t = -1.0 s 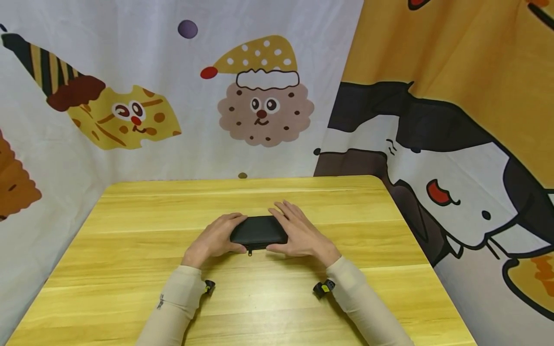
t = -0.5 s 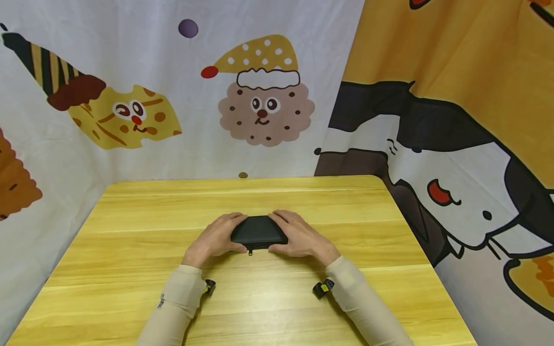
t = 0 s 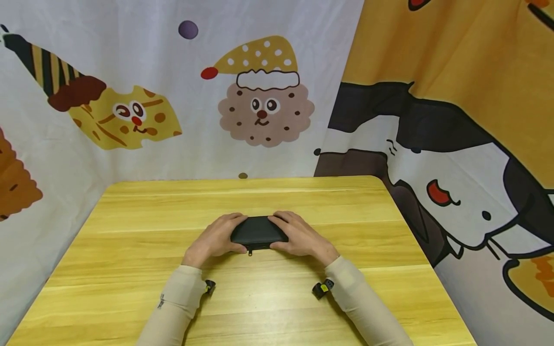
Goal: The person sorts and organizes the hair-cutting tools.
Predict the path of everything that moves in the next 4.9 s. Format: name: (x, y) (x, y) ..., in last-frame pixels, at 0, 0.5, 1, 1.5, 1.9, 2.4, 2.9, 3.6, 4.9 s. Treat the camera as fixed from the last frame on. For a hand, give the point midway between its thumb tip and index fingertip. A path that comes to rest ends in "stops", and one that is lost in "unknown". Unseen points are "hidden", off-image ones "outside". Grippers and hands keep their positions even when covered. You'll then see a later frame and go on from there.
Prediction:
left hand: (248, 233) (248, 233) (248, 233) (248, 232) (250, 246) (248, 255) (248, 258) (249, 256) (234, 256)

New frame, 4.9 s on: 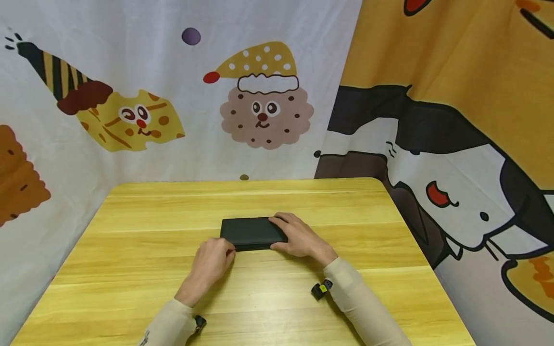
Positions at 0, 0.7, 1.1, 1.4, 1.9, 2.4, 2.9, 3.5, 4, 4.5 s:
left hand: (235, 255) (227, 253) (223, 251) (220, 247) (219, 242) (218, 239) (218, 235) (218, 227) stops

